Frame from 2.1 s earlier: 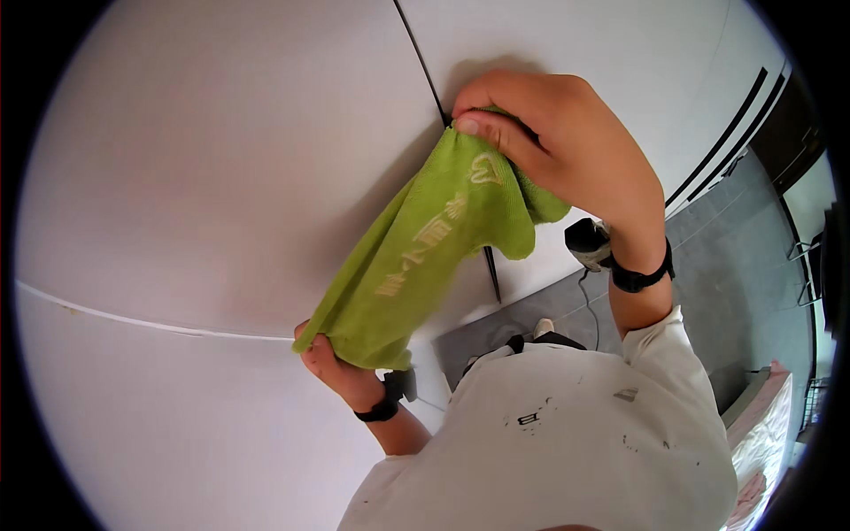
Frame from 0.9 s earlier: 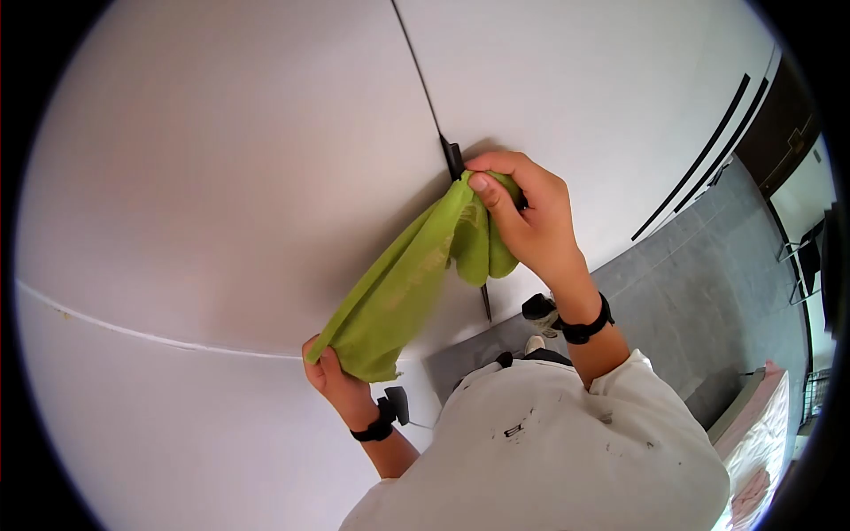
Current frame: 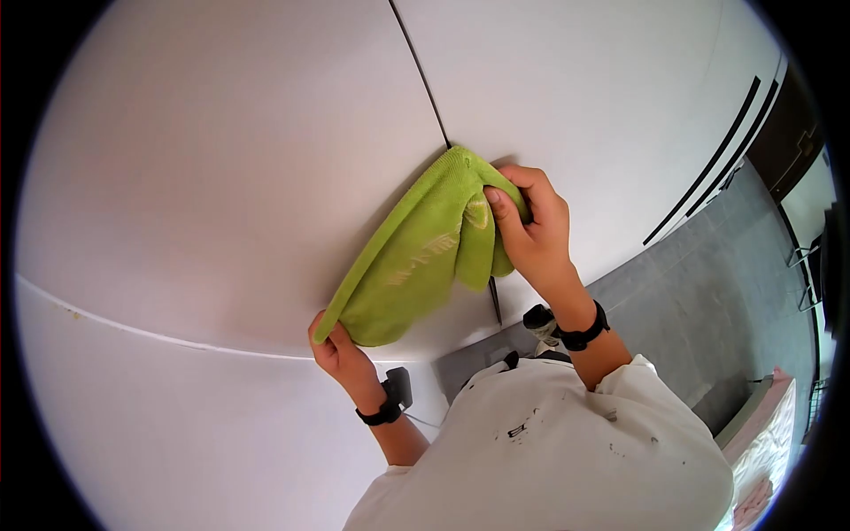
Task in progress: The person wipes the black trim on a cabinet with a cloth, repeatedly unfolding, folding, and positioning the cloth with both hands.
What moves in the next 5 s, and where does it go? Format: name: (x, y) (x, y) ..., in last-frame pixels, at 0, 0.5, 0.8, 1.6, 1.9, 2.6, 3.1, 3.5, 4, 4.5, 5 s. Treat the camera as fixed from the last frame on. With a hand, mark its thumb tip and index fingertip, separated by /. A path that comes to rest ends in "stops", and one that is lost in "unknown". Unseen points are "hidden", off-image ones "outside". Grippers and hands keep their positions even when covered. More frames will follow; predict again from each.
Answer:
green cleaning cloth: (425, 243) (437, 258) (478, 242) (512, 228) (625, 189) (736, 75) (732, 68) (741, 76) (750, 84) (732, 107) (711, 163)
left hand: (326, 320)/(331, 309) (310, 333)/(317, 323) (337, 314)/(343, 301) (466, 202)/(464, 186) (566, 163)/(570, 157) (725, 100)/(717, 96) (704, 83)/(686, 67) (691, 56)/(681, 51) (718, 78)/(724, 76) (681, 107)/(671, 105) (678, 182)/(675, 172)
right hand: (487, 193)/(495, 177) (528, 200)/(535, 188) (564, 181)/(582, 182) (532, 191)/(552, 186) (678, 213)/(677, 197) (752, 68)/(760, 64) (752, 70)/(762, 66) (763, 67)/(764, 60) (755, 62)/(753, 61) (749, 79)/(742, 80) (738, 150)/(733, 145)

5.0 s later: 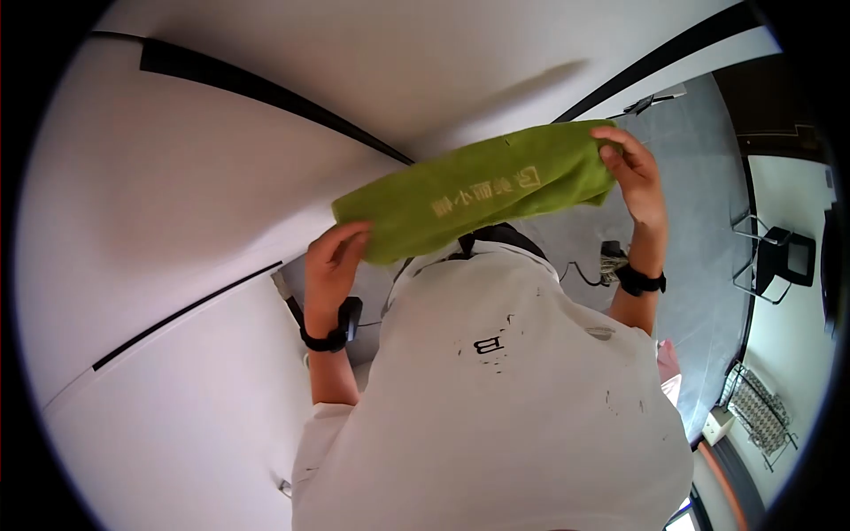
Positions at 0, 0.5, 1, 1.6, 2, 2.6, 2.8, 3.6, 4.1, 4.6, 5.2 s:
green cleaning cloth: (475, 189) (490, 186) (453, 216) (444, 273) (466, 239) (472, 238) (474, 224) (472, 217) (473, 234) (456, 227) (448, 269)
left hand: (362, 239)/(363, 219) (352, 244)/(342, 213) (310, 265)/(310, 254) (316, 295)/(322, 281) (339, 279)/(348, 271) (377, 271)/(371, 262) (388, 269)/(378, 264) (383, 256)/(387, 242) (403, 261)/(383, 256) (392, 256)/(380, 252) (391, 275)/(367, 270)
right hand: (604, 150)/(592, 135) (624, 164)/(625, 133) (625, 158)/(619, 147) (597, 204)/(582, 183) (580, 191)/(576, 185) (562, 193)/(572, 189) (569, 181)/(575, 181) (554, 198)/(557, 189) (539, 207)/(559, 198) (529, 219)/(523, 203) (518, 266)/(518, 237)

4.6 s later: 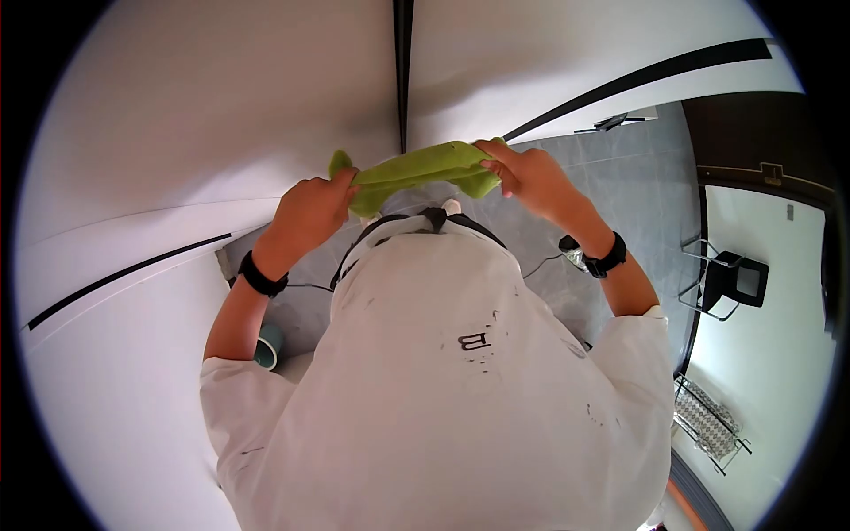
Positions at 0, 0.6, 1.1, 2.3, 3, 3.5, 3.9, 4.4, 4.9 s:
green cleaning cloth: (420, 169) (409, 201) (398, 182) (451, 106) (581, 136) (440, 171) (197, 295) (176, 348) (122, 350)
left hand: (357, 191)/(346, 187) (355, 200)/(334, 195) (320, 203)/(316, 152) (276, 136)/(306, 110) (326, 77)/(347, 46) (408, 270)/(376, 188) (228, 327)/(222, 304) (191, 384)/(186, 370) (126, 387)/(124, 363)
right hand: (486, 167)/(482, 156) (473, 204)/(475, 183) (498, 166)/(494, 128) (582, 117)/(580, 88) (702, 159)/(669, 97) (588, 49)/(541, 28) (139, 264)/(143, 228) (158, 312)/(167, 304) (109, 316)/(106, 307)

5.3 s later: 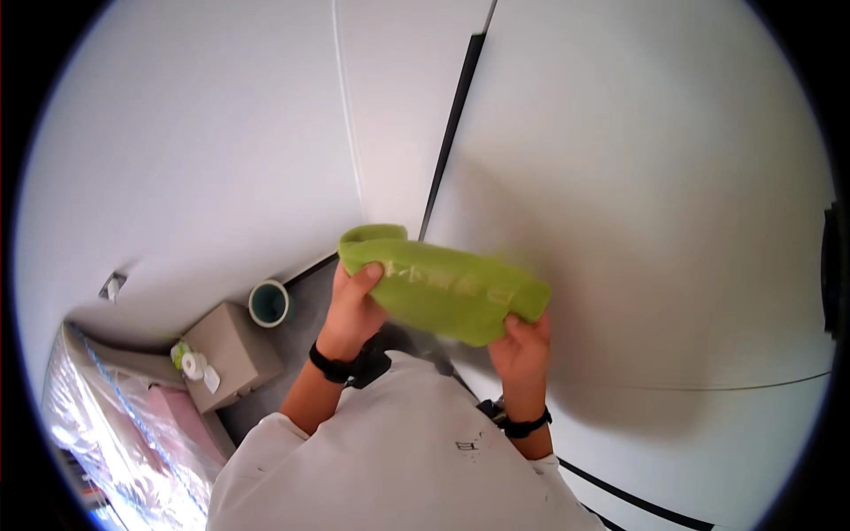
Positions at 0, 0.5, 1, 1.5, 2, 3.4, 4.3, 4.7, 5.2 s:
green cleaning cloth: (445, 288) (436, 181) (414, 137) (479, 167) (458, 157) (518, 213) (499, 237) (500, 148) (507, 116)
left hand: (374, 267)/(389, 238) (357, 131)/(391, 134) (380, 88)/(441, 102) (444, 116)/(478, 142) (402, 96)/(439, 129) (457, 160)/(491, 165) (455, 175)/(507, 212) (425, 128)/(481, 120) (444, 122)/(480, 111)
right hand: (512, 318)/(519, 281) (515, 257)/(533, 201) (493, 159)/(512, 157) (533, 200)/(553, 185) (521, 214)/(548, 195) (595, 275)/(591, 243) (581, 275)/(581, 249) (596, 186)/(627, 187) (578, 127)/(602, 128)

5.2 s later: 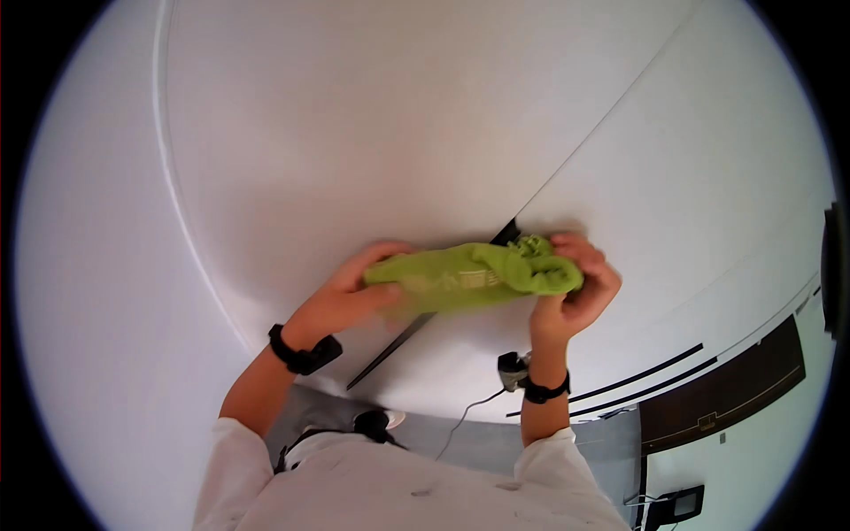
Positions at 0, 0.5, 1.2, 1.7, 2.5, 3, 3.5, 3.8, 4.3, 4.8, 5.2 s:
green cleaning cloth: (474, 275) (474, 247) (543, 193) (530, 204) (552, 212) (525, 204) (508, 219) (498, 232) (477, 245) (473, 265) (476, 257)
left hand: (397, 300)/(412, 264) (387, 233)/(371, 195) (460, 156)/(429, 128) (432, 166)/(420, 143) (471, 177)/(468, 160) (477, 197)/(455, 141) (432, 222)/(432, 152) (421, 230)/(434, 170) (392, 242)/(401, 215) (418, 233)/(417, 214) (427, 231)/(418, 194)
right hand: (554, 268)/(575, 264) (570, 263)/(592, 252) (617, 221)/(623, 220) (601, 238)/(602, 232) (615, 246)/(620, 240) (586, 241)/(592, 246) (562, 262)/(583, 239) (548, 266)/(581, 244) (547, 270)/(562, 253) (563, 274)/(556, 259) (539, 283)/(552, 259)

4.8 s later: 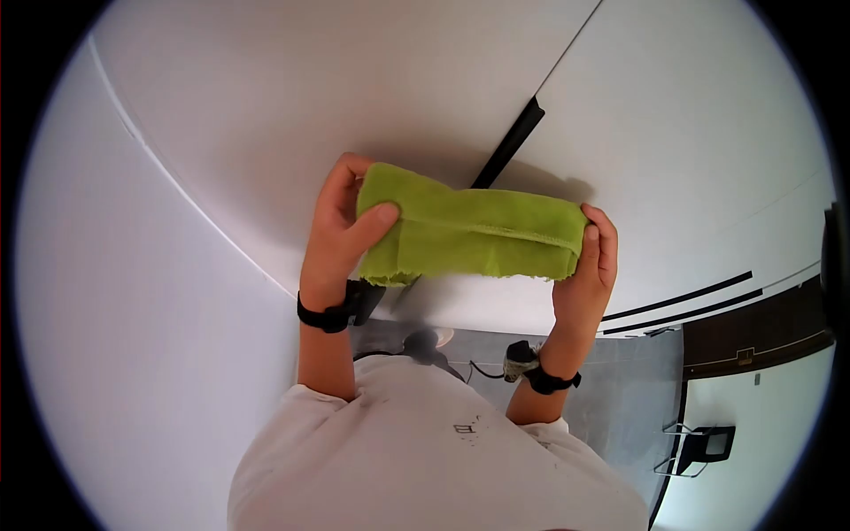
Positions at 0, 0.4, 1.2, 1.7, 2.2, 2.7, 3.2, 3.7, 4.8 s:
green cleaning cloth: (471, 231) (475, 221) (483, 221) (486, 236) (494, 241) (481, 238) (471, 228) (476, 228) (504, 211)
left hand: (387, 211)/(387, 179) (401, 203)/(385, 151) (414, 217)/(394, 167) (387, 212)/(380, 186) (410, 225)/(393, 199) (391, 217)/(380, 178) (382, 227)/(371, 192) (372, 224)/(392, 212) (377, 213)/(405, 188)
right hand: (595, 226)/(585, 205) (562, 243)/(579, 206) (566, 253)/(581, 223) (577, 246)/(579, 238) (574, 252)/(577, 227) (576, 261)/(582, 248) (568, 260)/(577, 242) (582, 270)/(588, 262) (571, 255)/(592, 245)

